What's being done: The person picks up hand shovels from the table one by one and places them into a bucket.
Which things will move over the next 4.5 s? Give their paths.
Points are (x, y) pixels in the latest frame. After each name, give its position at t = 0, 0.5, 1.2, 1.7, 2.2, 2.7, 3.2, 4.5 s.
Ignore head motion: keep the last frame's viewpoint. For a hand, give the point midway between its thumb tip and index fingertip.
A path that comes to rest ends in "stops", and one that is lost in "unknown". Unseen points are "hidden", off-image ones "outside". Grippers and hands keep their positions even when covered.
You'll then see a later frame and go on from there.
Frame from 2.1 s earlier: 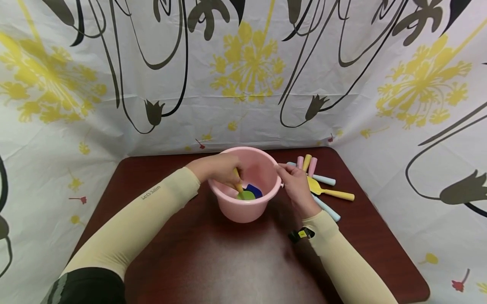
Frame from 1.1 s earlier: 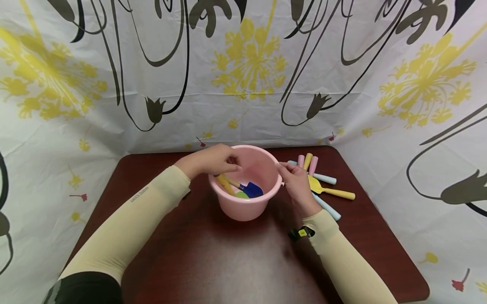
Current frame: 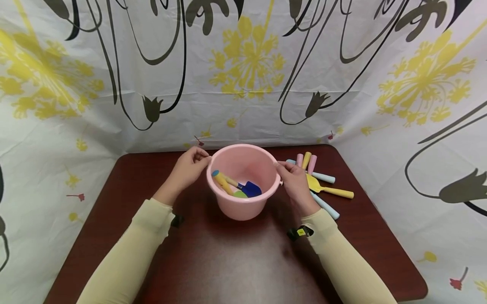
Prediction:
right hand: (279, 162) (279, 163) (278, 162) (283, 162) (313, 173) (337, 185) (343, 189) (338, 194)

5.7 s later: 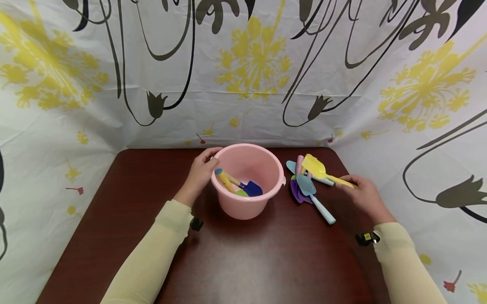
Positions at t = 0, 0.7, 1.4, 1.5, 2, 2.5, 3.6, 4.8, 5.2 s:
yellow shovel: (326, 177) (320, 162) (304, 155) (301, 156) (287, 157) (272, 161) (256, 162) (245, 173) (243, 177)
right hand: (342, 182) (337, 168) (321, 160) (319, 158) (305, 156) (289, 158) (270, 157) (255, 168) (252, 171)

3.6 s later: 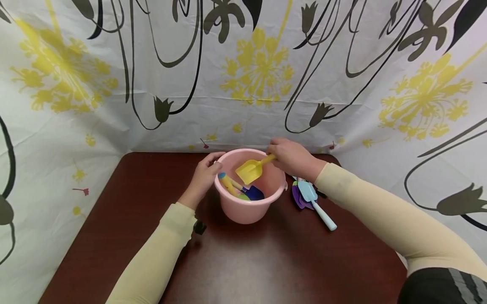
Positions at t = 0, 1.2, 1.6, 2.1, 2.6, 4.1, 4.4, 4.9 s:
yellow shovel: (259, 165) (248, 176) (247, 180) (247, 181) (250, 185) stops
right hand: (273, 161) (258, 172) (255, 175) (252, 180) (258, 183) (288, 166) (305, 177) (325, 196)

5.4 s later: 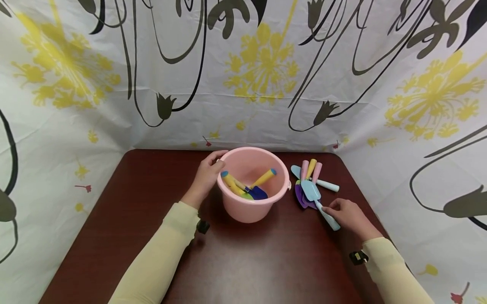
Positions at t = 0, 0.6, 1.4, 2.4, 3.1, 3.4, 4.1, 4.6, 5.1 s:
light blue wide shovel: (317, 203) (317, 202) (318, 202) (320, 201) (321, 197) (322, 196) (321, 188) (319, 179) (314, 171)
right hand: (331, 210) (329, 215) (328, 216) (330, 211) (332, 207) (333, 205) (333, 197) (333, 188) (329, 181)

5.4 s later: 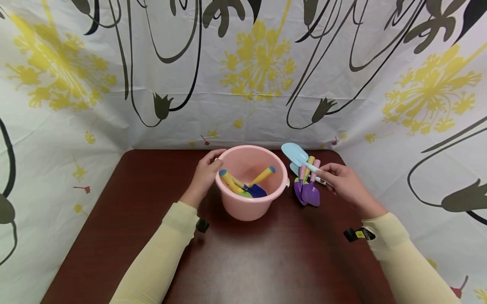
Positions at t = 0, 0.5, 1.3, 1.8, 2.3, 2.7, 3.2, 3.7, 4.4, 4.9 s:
light blue wide shovel: (307, 165) (298, 161) (284, 159) (273, 159) (266, 161) (264, 161) (256, 166) (251, 168) (245, 173) (243, 176)
right hand: (321, 174) (313, 169) (299, 165) (288, 164) (281, 163) (276, 163) (268, 166) (261, 167) (250, 172) (244, 178)

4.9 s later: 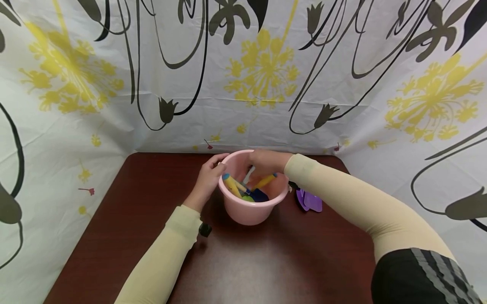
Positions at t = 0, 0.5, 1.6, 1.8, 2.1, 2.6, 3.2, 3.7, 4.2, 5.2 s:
right hand: (247, 182) (248, 183) (255, 185) (258, 183) (257, 179) (269, 162) (310, 164) (323, 168) (326, 168) (321, 174)

